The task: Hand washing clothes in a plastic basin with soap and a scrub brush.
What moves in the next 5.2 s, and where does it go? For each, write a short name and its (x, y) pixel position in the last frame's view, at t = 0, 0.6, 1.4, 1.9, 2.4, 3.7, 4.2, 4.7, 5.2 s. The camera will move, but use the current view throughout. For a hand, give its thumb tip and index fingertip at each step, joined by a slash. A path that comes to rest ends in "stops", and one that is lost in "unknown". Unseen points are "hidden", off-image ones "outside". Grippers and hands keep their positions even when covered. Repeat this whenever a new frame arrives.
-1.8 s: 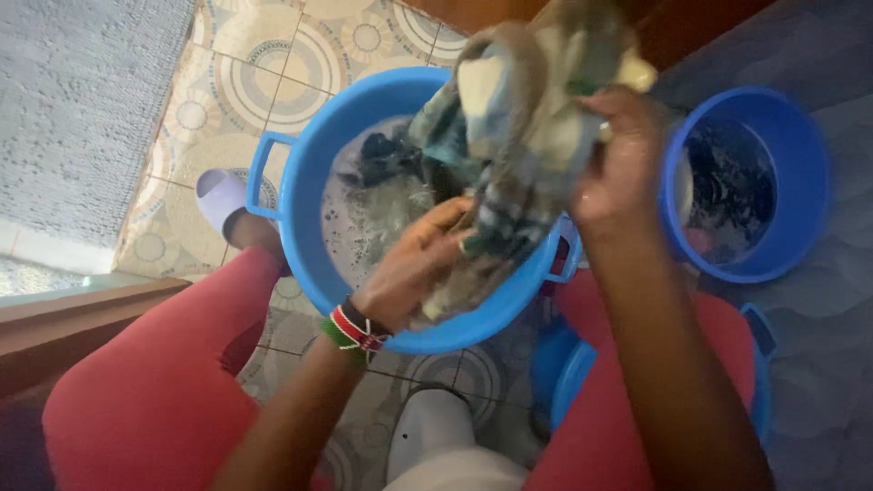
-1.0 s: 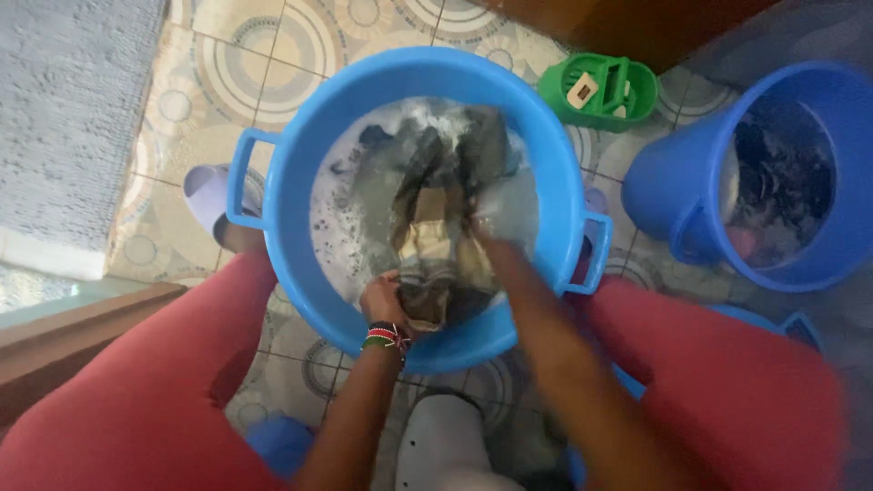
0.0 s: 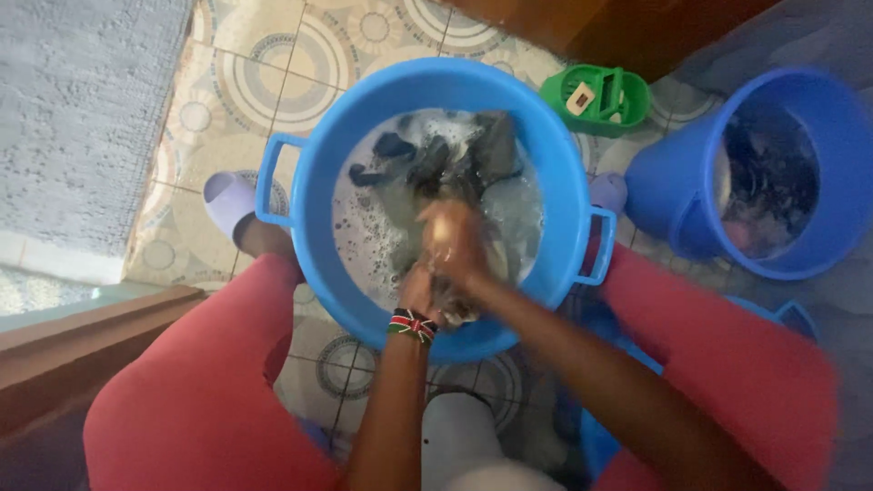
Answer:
brown and cream plaid garment: (457, 225) (457, 246) (457, 232) (461, 229) (458, 233) (457, 248) (451, 257) (444, 265) (452, 254)
pale yellow soap bar: (441, 232) (450, 206) (413, 251) (426, 231) (420, 242) (401, 305) (490, 201) (468, 231) (396, 273)
left hand: (451, 268)/(443, 242) (419, 244)/(430, 249) (426, 252)/(423, 244) (401, 227)/(417, 215) (395, 234)/(422, 226) (400, 242)/(421, 235) (416, 240)/(438, 237) (401, 247)/(412, 238) (418, 250)/(426, 240)
right hand: (428, 237)/(427, 218) (438, 203)/(447, 191) (414, 237)/(422, 220) (418, 236)/(420, 206) (410, 240)/(409, 214) (397, 290)/(389, 270) (503, 172)/(481, 173) (490, 210)/(457, 214) (374, 299)/(374, 287)

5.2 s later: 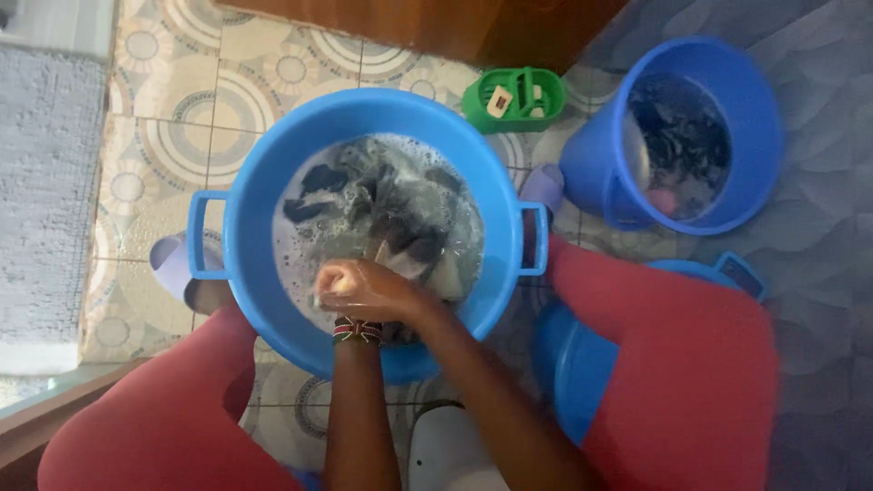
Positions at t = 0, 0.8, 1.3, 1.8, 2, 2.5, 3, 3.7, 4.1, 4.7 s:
brown and cream plaid garment: (406, 259) (406, 257) (406, 264) (405, 266) (405, 272) (404, 278) (413, 280) (433, 287) (431, 290) (410, 274)
pale yellow soap bar: (342, 284) (469, 254) (536, 238) stops
green scrub brush: hidden hidden hidden hidden hidden (436, 234) (435, 234) (428, 216) (406, 251) (449, 212)
left hand: (372, 261)/(379, 250) (378, 286)/(360, 293) (372, 283)/(359, 294) (367, 286)/(364, 301) (373, 293)/(362, 298) (356, 282)/(367, 288) (361, 257)/(392, 253) (424, 249)/(423, 248) (430, 268)/(418, 251) (364, 261)/(388, 250)
right hand: (320, 311)/(322, 300) (524, 227)/(528, 203) (456, 217)/(462, 205) (451, 232)/(455, 229) (465, 234)/(469, 234) (421, 244)/(451, 247) (416, 249)/(436, 243) (405, 237)/(426, 239) (402, 251)/(417, 254) (435, 221)/(454, 219)

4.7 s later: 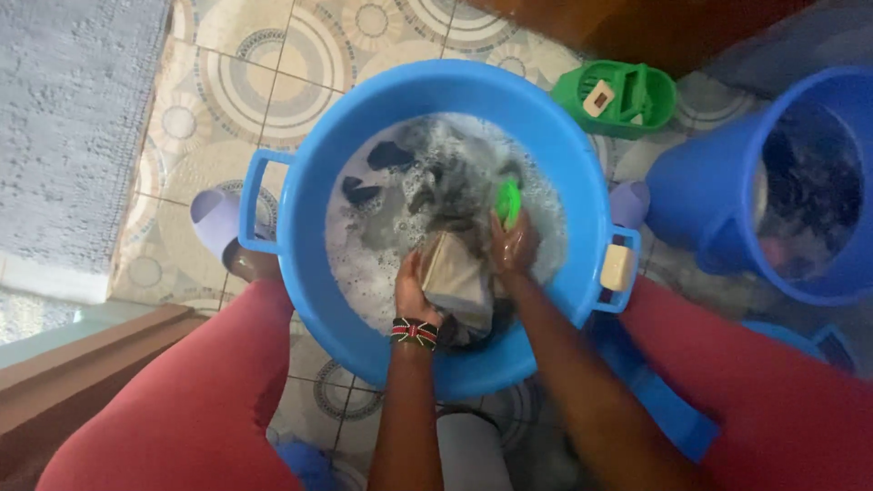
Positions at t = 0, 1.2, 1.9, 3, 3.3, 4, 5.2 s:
brown and cream plaid garment: (460, 273) (468, 249) (468, 277) (454, 273) (448, 268) (465, 275) (465, 295)
green scrub brush: (509, 207) (457, 315) (495, 216) (498, 212) (481, 219) (493, 195) (468, 263)
left hand: (413, 250)/(439, 240) (457, 260)/(466, 250) (425, 255)/(454, 261) (414, 242)/(407, 234) (399, 242)/(416, 244) (431, 245)/(457, 243) (467, 291)/(461, 276)
right hand: (491, 214)/(511, 215) (444, 287)/(458, 277) (480, 231)/(498, 232) (495, 218)/(497, 220) (468, 221)/(482, 224) (476, 200)/(498, 211) (443, 269)/(458, 263)

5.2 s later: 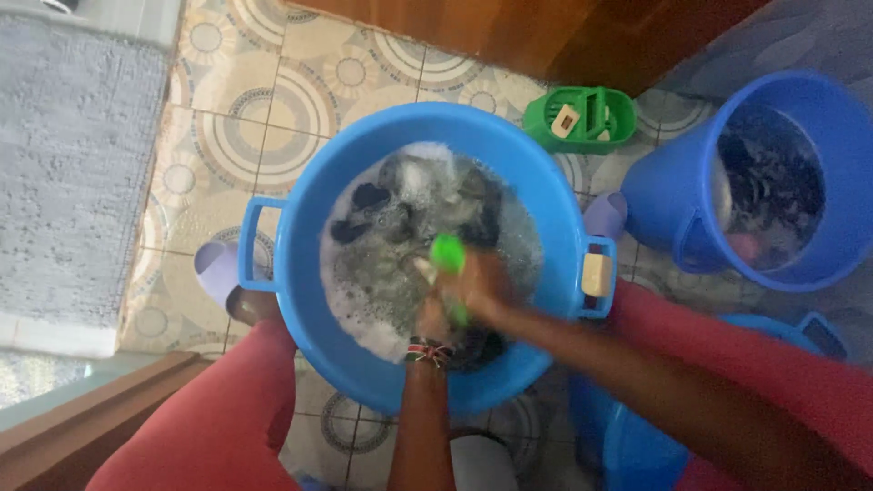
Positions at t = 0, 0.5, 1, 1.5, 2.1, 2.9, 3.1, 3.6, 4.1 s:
brown and cream plaid garment: (457, 307) (458, 285) (468, 330) (457, 297) (477, 320) (473, 302) (474, 316) (454, 276) (464, 274)
green scrub brush: (450, 273) (448, 273) (446, 273) (485, 212) (471, 255) (489, 266) (493, 269) (533, 247) hidden
left hand: (458, 302)/(451, 288) (423, 293)/(414, 302) (441, 283)/(448, 286) (429, 302)/(432, 297) (430, 276)/(460, 270) (446, 311)/(431, 323) (446, 312)/(447, 298) (440, 278)/(432, 257) (434, 254)/(422, 248)
right hand: (427, 281)/(441, 274) (463, 235)/(477, 223) (424, 269)/(443, 273) (472, 219)/(490, 203) (449, 269)/(458, 268) (478, 230)/(490, 218) (479, 269)/(494, 265) (525, 260)/(543, 255) (483, 248)/(492, 241)

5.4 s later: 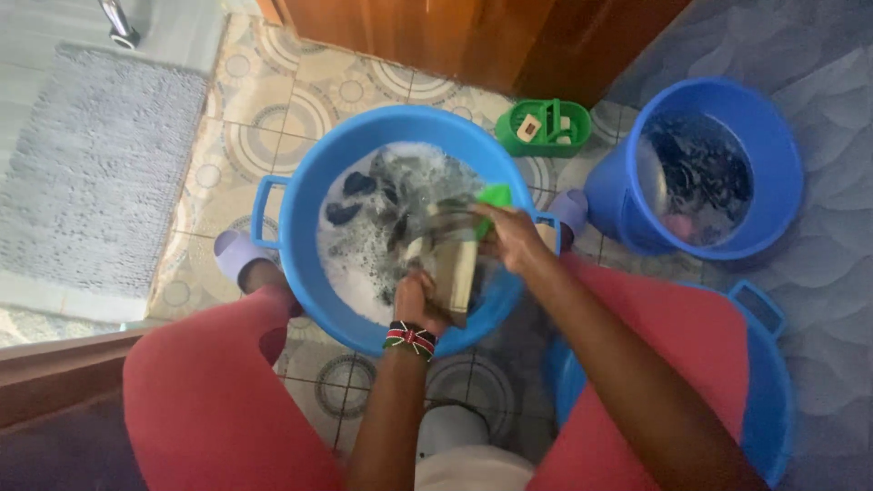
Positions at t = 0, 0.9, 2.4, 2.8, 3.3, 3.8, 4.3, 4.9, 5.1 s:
brown and cream plaid garment: (447, 262) (431, 278) (435, 263) (440, 285) (445, 271) (437, 257) (444, 275) (442, 288) (444, 274)
green scrub brush: (492, 207) (465, 189) (405, 298) (472, 213) (425, 305) (426, 280) (422, 262) (417, 240) (428, 263)
left hand: (452, 283)/(443, 285) (409, 292)/(387, 271) (417, 264)/(422, 266) (400, 273)/(413, 269) (416, 257)/(426, 260) (405, 250)/(421, 247) (397, 276)/(399, 269) (420, 266)/(429, 259) (425, 254)/(436, 252)
right hand: (483, 204)/(472, 209) (452, 207)/(467, 201) (394, 285)/(405, 274) (456, 214)/(470, 219) (424, 266)/(431, 249) (414, 274)/(434, 279) (458, 220)/(470, 221) (411, 246)/(431, 238) (419, 254)/(435, 256)

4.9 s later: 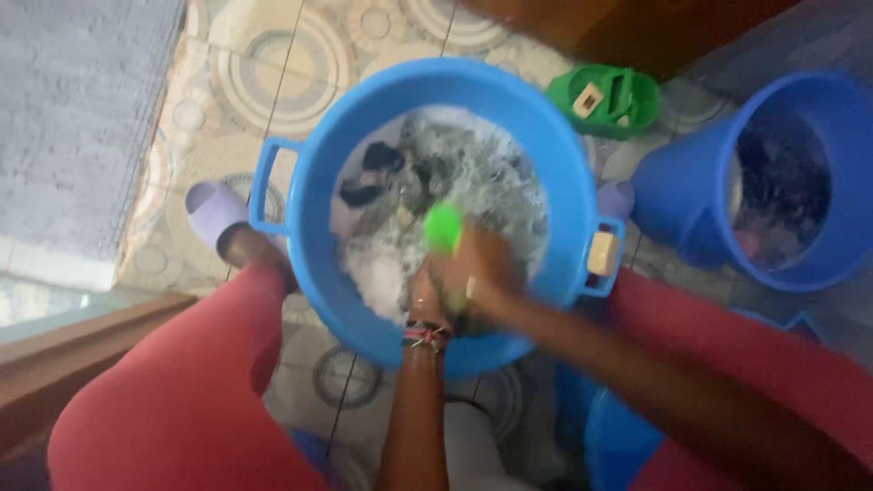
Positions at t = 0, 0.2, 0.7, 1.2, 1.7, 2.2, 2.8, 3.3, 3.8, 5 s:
brown and cream plaid garment: (461, 286) (466, 273) (470, 273) (474, 261) (481, 261) (463, 278) (468, 268) (476, 294) (476, 276) (489, 273)
green scrub brush: (445, 243) (457, 273) (484, 230) (507, 184) (512, 172) (515, 196) (452, 318) (467, 258) hidden (507, 222)
left hand: (438, 260)/(447, 250) (446, 251)/(458, 245) (438, 238)/(451, 226) (449, 238)/(445, 222) (445, 255)/(454, 232) (411, 260)/(418, 267) (413, 251)/(446, 242) (450, 256)/(472, 242) (432, 253)/(438, 250) (457, 237)/(480, 235)
right hand: (439, 251)/(461, 240) (448, 263)/(464, 264) (472, 245)/(491, 235) (491, 224)/(503, 193) (510, 211)/(511, 189) (495, 198)/(519, 175) (438, 299)/(449, 279) (442, 261)/(462, 246) (488, 205)/(508, 193) (505, 243)/(501, 227)

